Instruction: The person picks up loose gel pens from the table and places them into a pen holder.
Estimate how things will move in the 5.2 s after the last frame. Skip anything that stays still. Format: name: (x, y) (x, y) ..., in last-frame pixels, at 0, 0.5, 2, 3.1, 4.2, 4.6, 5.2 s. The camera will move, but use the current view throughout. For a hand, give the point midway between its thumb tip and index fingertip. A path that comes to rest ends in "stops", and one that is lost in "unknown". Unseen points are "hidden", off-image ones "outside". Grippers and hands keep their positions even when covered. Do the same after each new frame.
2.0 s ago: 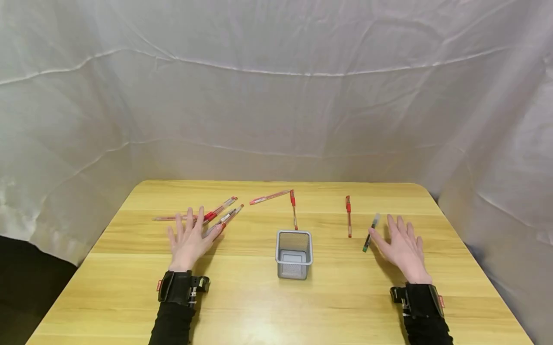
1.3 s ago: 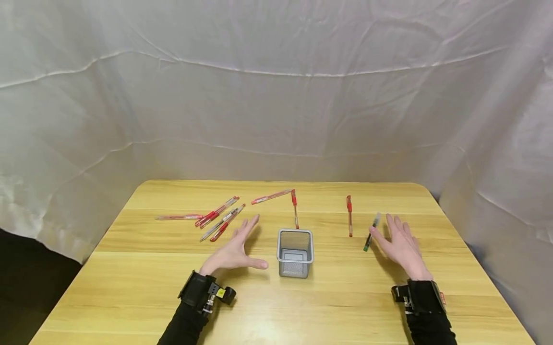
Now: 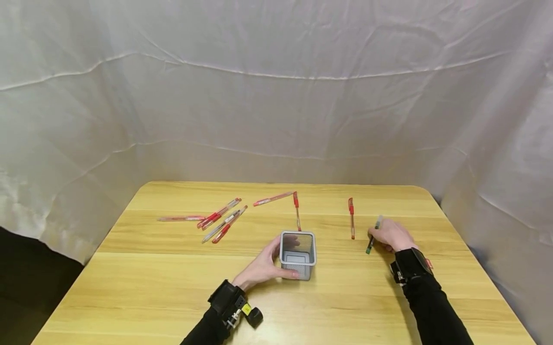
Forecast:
dark green gel pen with clear cap: (374, 235) (373, 234) (347, 211) (303, 248) stops
right hand: (377, 236) (375, 231) (348, 214) (326, 232) (344, 223) (349, 220) (356, 217)

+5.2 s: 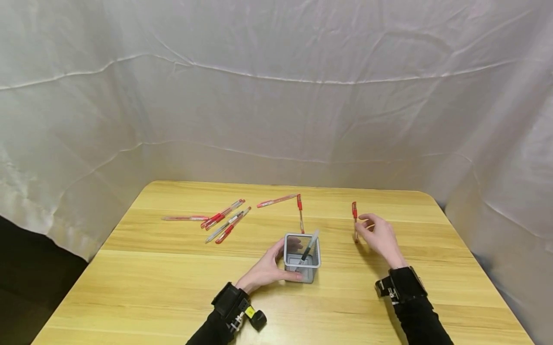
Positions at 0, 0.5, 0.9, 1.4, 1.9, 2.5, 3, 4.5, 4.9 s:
red gel pen: (355, 221) (355, 221) (355, 221) (355, 222) (357, 222) (357, 224) (357, 220) (359, 209) (346, 218)
right hand: (359, 221) (360, 220) (361, 229) (359, 226) (360, 225) (361, 228) (359, 218) (358, 213) (344, 222)

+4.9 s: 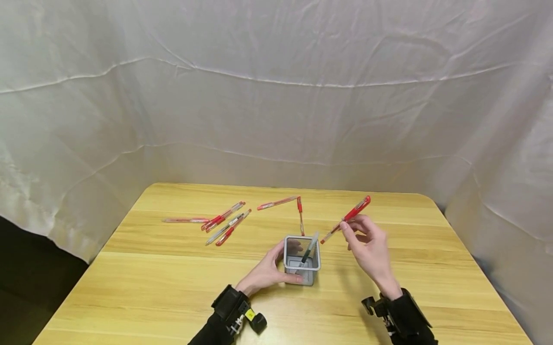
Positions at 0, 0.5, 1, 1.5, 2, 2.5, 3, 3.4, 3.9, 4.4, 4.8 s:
red gel pen: (346, 219) (329, 234) (309, 252) stops
right hand: (344, 224) (329, 238) (328, 248) (332, 243) (331, 237) (326, 233) (319, 230) (315, 227) (304, 224) stops

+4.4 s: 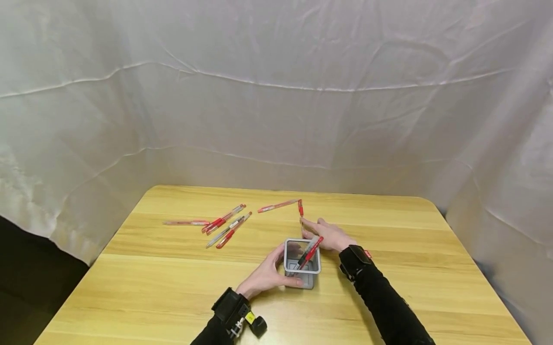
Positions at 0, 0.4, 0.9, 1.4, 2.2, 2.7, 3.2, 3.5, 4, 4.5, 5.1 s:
red gel pen: (302, 218) (303, 219) (307, 219) (318, 219) (337, 224) (338, 223) (339, 215) (341, 214) (344, 218) (349, 217) (350, 226)
right hand: (303, 226) (305, 225) (307, 223) (314, 225) (339, 223) (340, 226) (342, 218) (343, 216) (345, 219) (348, 221) (349, 229)

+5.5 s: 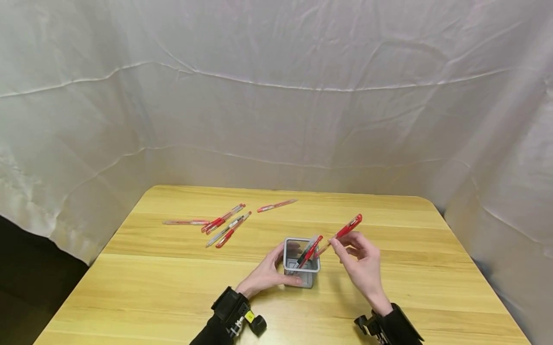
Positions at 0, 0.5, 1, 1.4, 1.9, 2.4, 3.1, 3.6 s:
red gel pen: (335, 239) (323, 249) (313, 255) stops
left hand: (303, 262) (303, 262) (303, 262) (303, 261) (303, 262) (302, 261) (304, 260) (287, 251)
right hand: (335, 241) (324, 253) (328, 251) (317, 262) (308, 260) stops

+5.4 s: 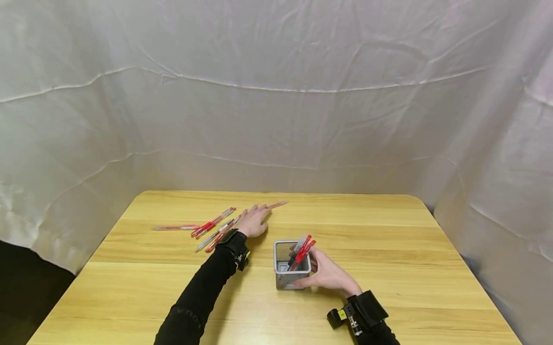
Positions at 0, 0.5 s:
red gel pen with clear cap: (270, 207) (264, 218)

